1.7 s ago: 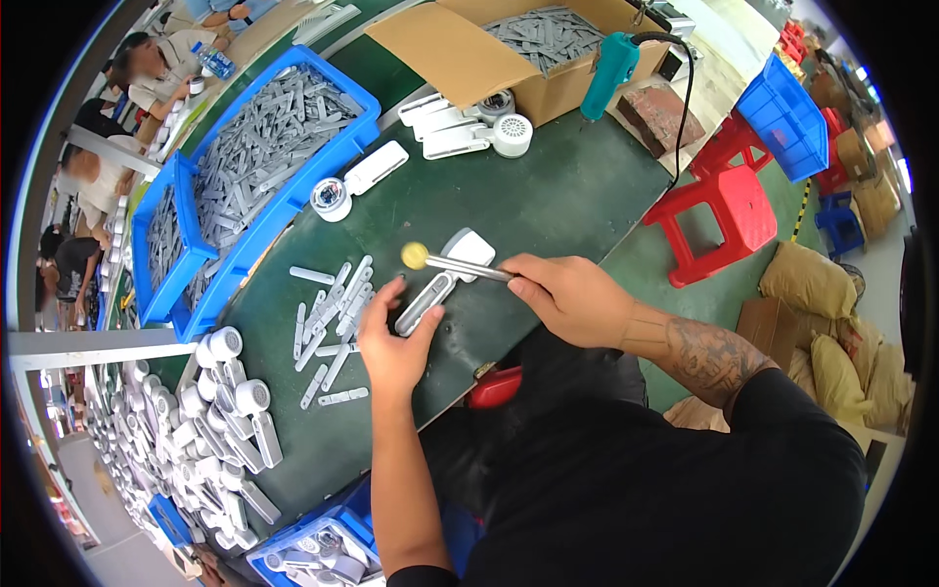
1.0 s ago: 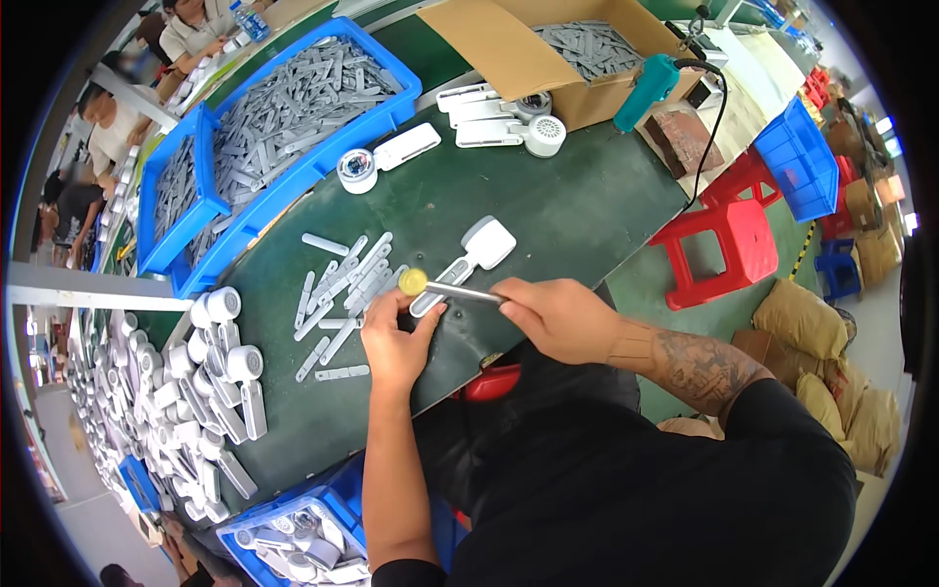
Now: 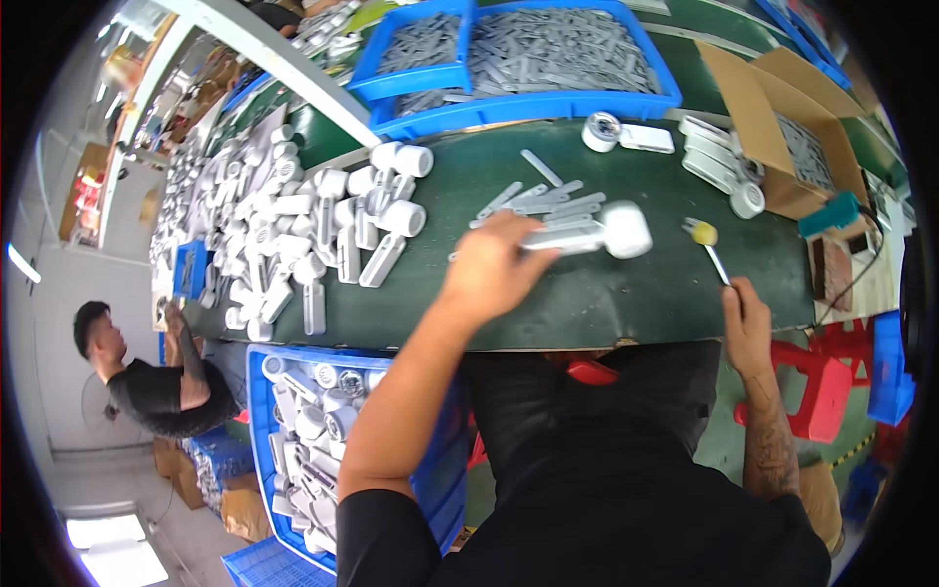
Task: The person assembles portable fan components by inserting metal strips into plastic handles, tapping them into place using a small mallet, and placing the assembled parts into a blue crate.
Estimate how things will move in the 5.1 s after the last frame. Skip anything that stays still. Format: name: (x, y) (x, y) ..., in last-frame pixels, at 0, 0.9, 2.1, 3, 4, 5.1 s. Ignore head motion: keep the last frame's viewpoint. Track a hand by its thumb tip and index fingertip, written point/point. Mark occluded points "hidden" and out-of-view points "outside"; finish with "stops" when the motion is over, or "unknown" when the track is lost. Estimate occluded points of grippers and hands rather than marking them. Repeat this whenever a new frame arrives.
small yellow-tipped mallet: (717, 266) (693, 248) (690, 251) (681, 250) (683, 244) (662, 348)
white handheld fan: (728, 183) (728, 183) (728, 183) (728, 183) (728, 183) (678, 293)
bunch of gray strips: (540, 203) (540, 203) (573, 201) (346, 15) hidden hidden
gray strip: hidden hidden hidden hidden (577, 250) (632, 268)
left hand: (543, 250)/(531, 231) (532, 279)/(502, 207) (558, 214)/(554, 185) (375, 21)/(340, 24) (575, 255)/(576, 247) (633, 268)/(630, 264)
right hand: (725, 290)/(725, 291) (713, 271)/(721, 262) (710, 274)/(718, 265) (710, 277)/(717, 266) (706, 265)/(717, 249) (674, 325)/(680, 287)

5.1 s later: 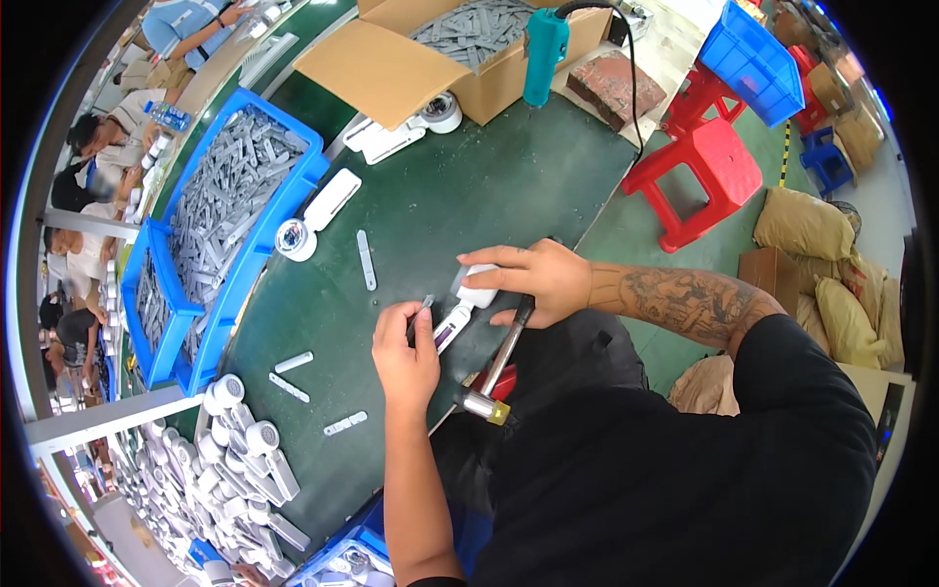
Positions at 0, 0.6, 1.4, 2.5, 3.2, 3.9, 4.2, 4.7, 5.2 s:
small yellow-tipped mallet: (506, 349) (417, 258) (468, 290) (454, 312) (461, 202) (471, 202) (464, 208) (461, 215) (456, 217)
white handheld fan: (464, 308) (432, 306) (434, 299) (435, 294) (365, 337) hidden hidden hidden hidden
gray strip: (423, 311) (416, 330) (416, 326) (415, 335) (357, 373) hidden hidden hidden hidden
small bunch of gray strips: (305, 387) (305, 387) (305, 387) (305, 387) (305, 387) (305, 387) (305, 387) (300, 352) (350, 264)
left hand: (422, 311)/(418, 309) (417, 327)/(414, 314) (426, 319)/(417, 317) (424, 346)/(403, 340) (356, 390)/(345, 387) (220, 496)/(212, 499) (355, 429)/(339, 417) (301, 342)/(279, 363) (365, 260)/(341, 268)
right hand: (502, 315)/(469, 290) (445, 297)/(427, 252) (512, 306)/(503, 288) (495, 321)/(494, 306) (490, 218)/(488, 204) (496, 207)/(498, 196) (492, 211)/(495, 199) (491, 219)/(498, 208) (489, 221)/(496, 208)

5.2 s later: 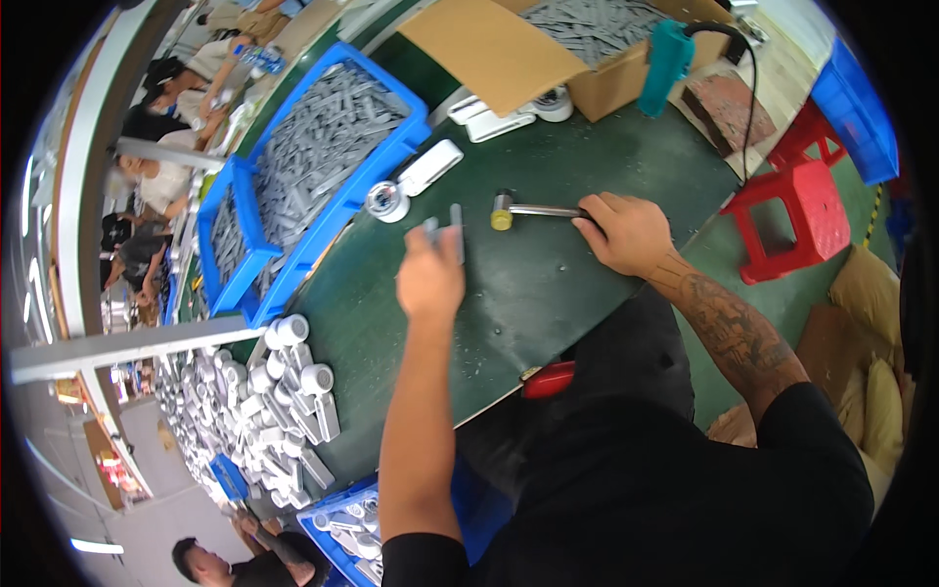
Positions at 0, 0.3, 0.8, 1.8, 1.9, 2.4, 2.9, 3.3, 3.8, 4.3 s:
small bunch of gray strips: (437, 238) (457, 251) (490, 307) (179, 250) hidden hidden hidden hidden hidden hidden
large bunch of gray strips: hidden hidden hidden hidden hidden hidden (354, 104) (335, 98) (292, 119) (311, 299)
left hand: (452, 234)/(427, 237) (456, 251)/(440, 253) (483, 330)/(489, 300) (198, 235)/(181, 244) (243, 208)/(219, 205) (396, 106)/(342, 97) (384, 116)/(336, 92) (353, 116)/(331, 112) (308, 119)/(296, 111) (325, 289)/(305, 256)

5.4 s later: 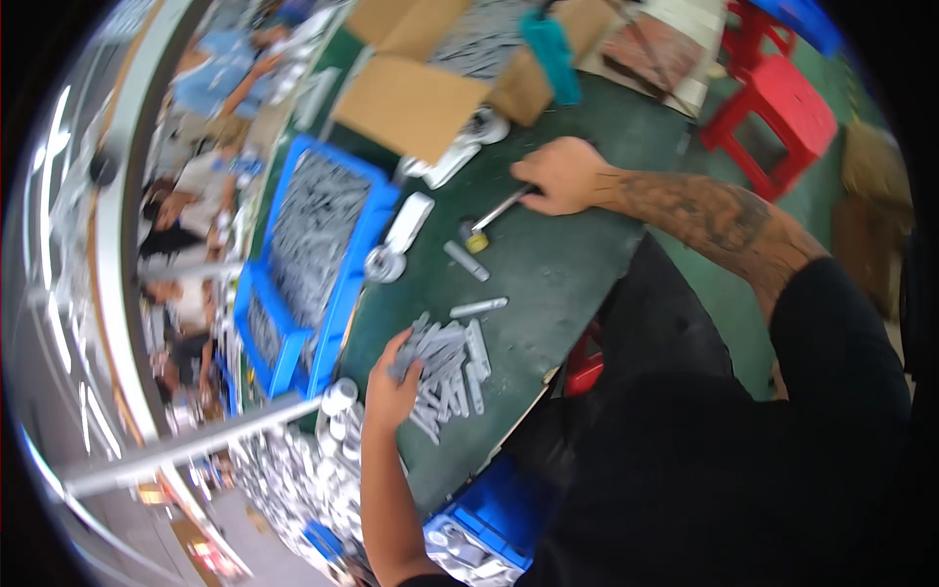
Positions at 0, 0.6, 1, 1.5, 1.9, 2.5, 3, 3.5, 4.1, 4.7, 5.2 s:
small yellow-tipped mallet: (505, 205) (498, 219) (514, 212) (511, 210) (516, 200) (494, 237) (391, 286) (376, 230) (551, 274) (543, 253) (489, 262)
white handheld fan: (399, 238) (399, 238) (399, 238) (399, 238) (399, 238) (399, 238) (403, 260) (409, 291) (542, 341) (539, 333) (510, 317)
large bunch of gray strips: (443, 370) (443, 370) (443, 370) (443, 370) (443, 370) (443, 370) (444, 331) (417, 327) stops
handful of gray strips: hidden hidden (311, 262) (284, 282) (337, 323) (417, 334) hidden hidden hidden hidden hidden
gray strip: hidden hidden hidden hidden hidden (501, 316) (501, 316) (501, 316) (501, 316) (482, 309) (496, 337)
left hand: (421, 371)/(412, 338) (329, 288)/(300, 265) (320, 276)/(304, 256) (285, 278)/(276, 264) (345, 342)/(335, 328) (455, 385)/(421, 351) (519, 359)/(466, 341) (463, 347)/(424, 334) (538, 374)/(521, 359) (496, 317)/(488, 309) (504, 336)/(501, 322)
right hand: (522, 201)/(527, 181) (533, 207)/(535, 187) (542, 203)/(544, 184) (541, 198)/(544, 181) (543, 189)/(544, 172) (500, 215)/(496, 204) (417, 268)/(377, 272) (406, 284)/(403, 235) (564, 345)/(552, 305) (554, 325)/(559, 282) (519, 315)/(517, 275)

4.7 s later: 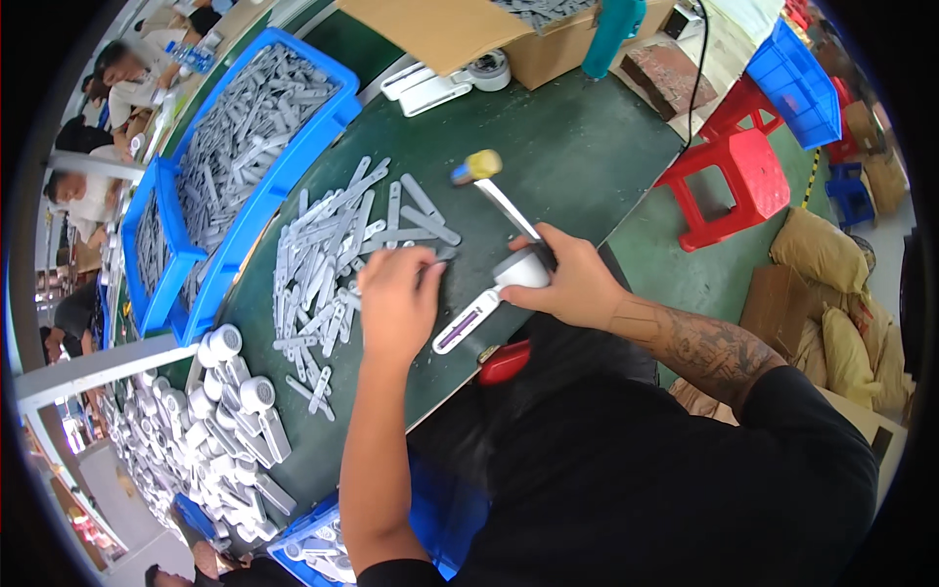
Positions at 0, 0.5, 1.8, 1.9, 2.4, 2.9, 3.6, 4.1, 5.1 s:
small yellow-tipped mallet: (514, 214) (449, 208) (508, 267) (506, 287) (487, 291) (471, 307) (536, 152) (532, 160) (449, 169)
white handheld fan: (490, 299) (461, 274) (456, 280) (459, 277) (460, 272) (465, 263) (227, 470) hidden hidden
white handheld fan: (458, 85) (458, 85) (458, 85) (458, 85) (458, 85) (458, 85) (458, 85) (458, 85) (486, 137)
white handheld fan: (414, 81) (414, 81) (414, 81) (414, 81) (414, 81) (414, 81) (414, 81) (414, 81) (466, 113)
gray strip: (431, 257) (441, 292) (434, 309) (429, 318) (434, 308) (446, 289) hidden hidden hidden
left hand: (438, 272)/(433, 260) (445, 296)/(446, 279) (439, 325)/(416, 315) (441, 324)/(420, 317) (445, 318)/(417, 312) (448, 312)/(403, 295) (241, 483)/(252, 481) (218, 465)/(215, 463) (450, 431)/(453, 427)
right hand: (509, 294)/(520, 250) (469, 275)/(474, 231) (562, 295)/(531, 254) (557, 307)/(524, 269) (533, 303)/(517, 281) (515, 317)/(496, 296) (563, 182)/(547, 178) (551, 204)/(543, 183) (494, 156)/(455, 124)

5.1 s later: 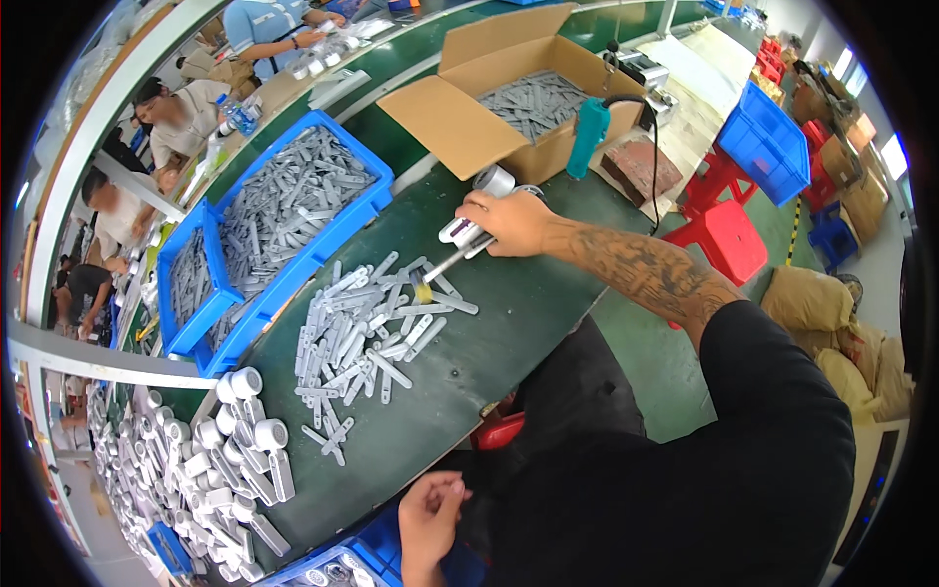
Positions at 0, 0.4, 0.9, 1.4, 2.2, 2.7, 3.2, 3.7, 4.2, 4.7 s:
small yellow-tipped mallet: (458, 257) (509, 390) (507, 349) (496, 302) (503, 283) (466, 272) (470, 266) (466, 282) stops
white handheld fan: (489, 230) (528, 307) (501, 331) (508, 349) (507, 348) (478, 333) (476, 335) (486, 343) stops
white handheld fan: (472, 210) (506, 301) (470, 330) (470, 343) (444, 323) stops
gray strip: hidden hidden hidden hidden hidden hidden (388, 355) (459, 346) (460, 360) (474, 362)
left hand: (453, 478)/(455, 477) (439, 356)/(450, 353) (468, 373)/(466, 362) (435, 374)/(448, 371) (418, 359)/(410, 351) (360, 370)/(350, 359) (394, 366)/(402, 354) (457, 357)/(457, 342) (464, 357)/(461, 348) (474, 365)/(473, 352)
right hand: (495, 247)/(464, 219) (522, 336)/(495, 334) (521, 331)/(500, 292) (525, 335)/(517, 300) (513, 334)/(524, 290) (480, 318)/(493, 280) (483, 316)/(496, 281) (487, 330)/(498, 296) stops

